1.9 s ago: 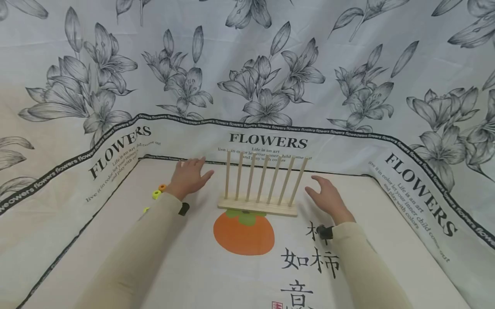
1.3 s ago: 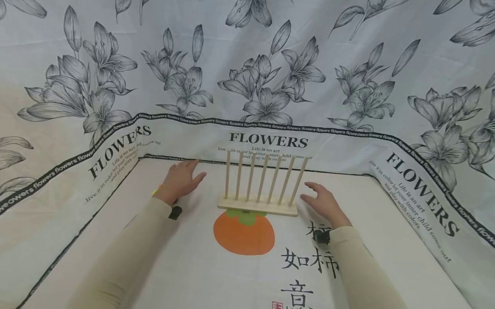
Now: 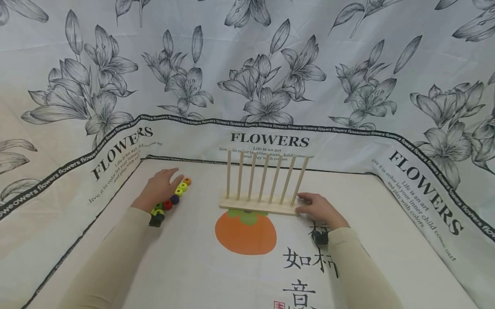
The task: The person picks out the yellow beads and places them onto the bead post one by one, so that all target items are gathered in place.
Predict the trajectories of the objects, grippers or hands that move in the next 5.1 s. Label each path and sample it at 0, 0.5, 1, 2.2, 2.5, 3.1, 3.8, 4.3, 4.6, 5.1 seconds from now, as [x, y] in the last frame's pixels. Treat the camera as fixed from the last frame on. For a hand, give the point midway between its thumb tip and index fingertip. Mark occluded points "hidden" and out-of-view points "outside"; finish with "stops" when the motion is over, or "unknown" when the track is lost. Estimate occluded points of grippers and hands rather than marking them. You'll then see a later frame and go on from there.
yellow bead: [153, 212] [153, 212] [153, 212] [151, 211] [150, 211] [154, 205] [177, 199] [198, 198] [208, 199] [229, 195]
left hand: [190, 172] [185, 174] [177, 181] [162, 214] [161, 214] [164, 207] [188, 201] [207, 200] [219, 201] [239, 197]

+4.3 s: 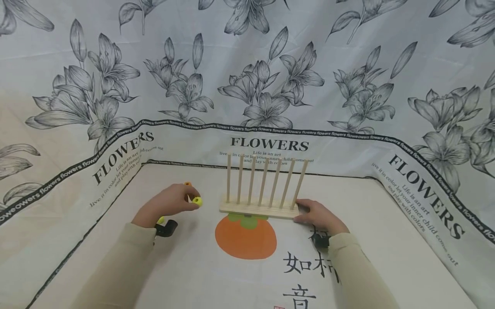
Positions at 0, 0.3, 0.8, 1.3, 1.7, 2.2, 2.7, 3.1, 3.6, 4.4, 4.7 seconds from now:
yellow bead: [197, 201] [208, 202] [229, 197] [245, 189] [256, 184] [264, 180] [274, 175] [281, 173] [289, 169] [302, 161] [306, 159]
left hand: [207, 203] [218, 205] [239, 201] [255, 192] [265, 184] [272, 182] [283, 176] [290, 174] [297, 170] [311, 162] [313, 158]

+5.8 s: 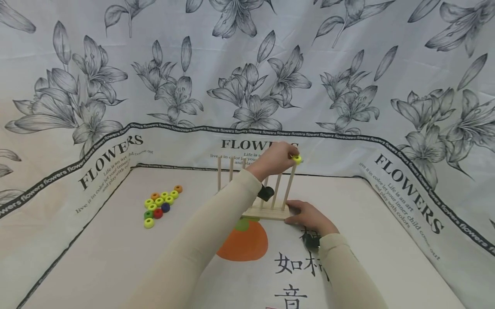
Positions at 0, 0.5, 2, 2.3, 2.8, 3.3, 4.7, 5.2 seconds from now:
yellow bead: [297, 159] [297, 162] [283, 208] stops
left hand: [304, 158] [303, 161] [273, 151] [259, 149] [237, 152] [220, 161] [185, 193] [177, 203]

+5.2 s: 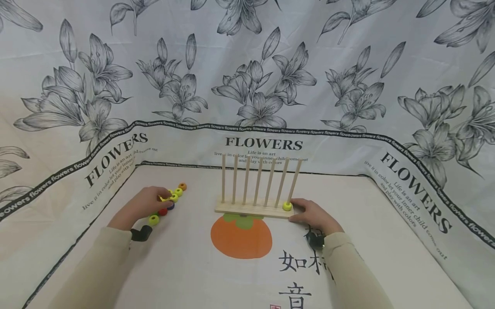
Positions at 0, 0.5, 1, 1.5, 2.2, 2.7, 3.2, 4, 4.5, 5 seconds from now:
yellow bead: [154, 220] [154, 220] [155, 217] [155, 219] [156, 220] [160, 215] [169, 207] [187, 197] [193, 193] [206, 187]
left hand: [182, 201] [173, 212] [170, 220] [168, 220] [167, 224] [171, 218] [180, 208] [198, 198] [205, 193] [217, 188]

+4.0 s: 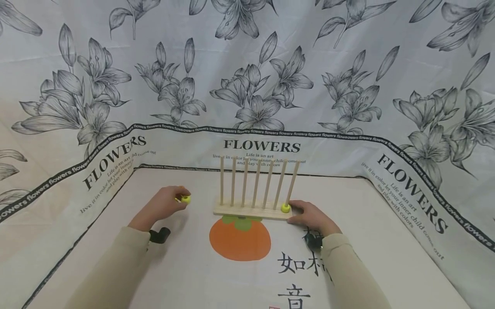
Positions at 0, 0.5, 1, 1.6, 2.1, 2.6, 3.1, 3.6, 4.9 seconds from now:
yellow bead: [186, 199] [192, 195] [205, 189] [219, 187] [229, 184] [240, 181] [249, 177] [257, 171] [279, 153]
left hand: [196, 200] [203, 195] [216, 191] [230, 188] [240, 184] [251, 182] [259, 178] [268, 172] [289, 153]

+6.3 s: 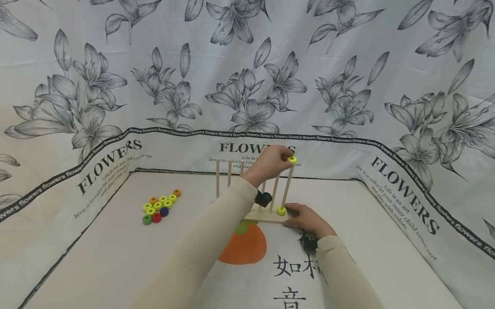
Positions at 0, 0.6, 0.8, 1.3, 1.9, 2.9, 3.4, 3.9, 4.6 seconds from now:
yellow bead: [292, 160] [294, 161] [294, 161] [293, 164] [293, 165] [282, 207] stops
left hand: [301, 161] [302, 161] [303, 162] [302, 163] [300, 163] [281, 159] [253, 155] [228, 158] [200, 174]

